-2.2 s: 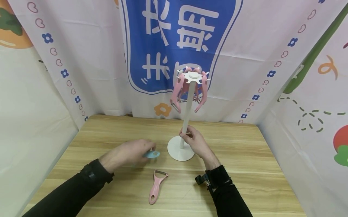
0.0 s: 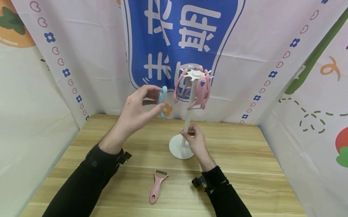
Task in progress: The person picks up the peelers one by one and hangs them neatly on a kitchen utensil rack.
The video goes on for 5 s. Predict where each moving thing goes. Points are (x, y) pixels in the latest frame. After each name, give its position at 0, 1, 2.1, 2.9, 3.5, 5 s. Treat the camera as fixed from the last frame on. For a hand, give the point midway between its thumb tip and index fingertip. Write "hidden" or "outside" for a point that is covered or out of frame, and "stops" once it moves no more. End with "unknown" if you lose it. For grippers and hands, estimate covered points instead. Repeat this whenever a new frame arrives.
light blue peeler: (162, 99) (182, 89) (190, 92) stops
left hand: (157, 99) (177, 88) (179, 94) (171, 121) (170, 148) (154, 186)

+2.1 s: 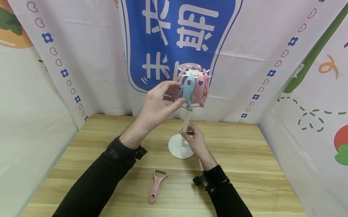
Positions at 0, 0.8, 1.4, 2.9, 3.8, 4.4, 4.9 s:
pink peeler: (156, 186) (156, 186) (156, 186) (157, 190) (167, 171) (171, 140) (166, 116)
left hand: (177, 94) (170, 120) (168, 148) (153, 186) (162, 171) (166, 142) (161, 120)

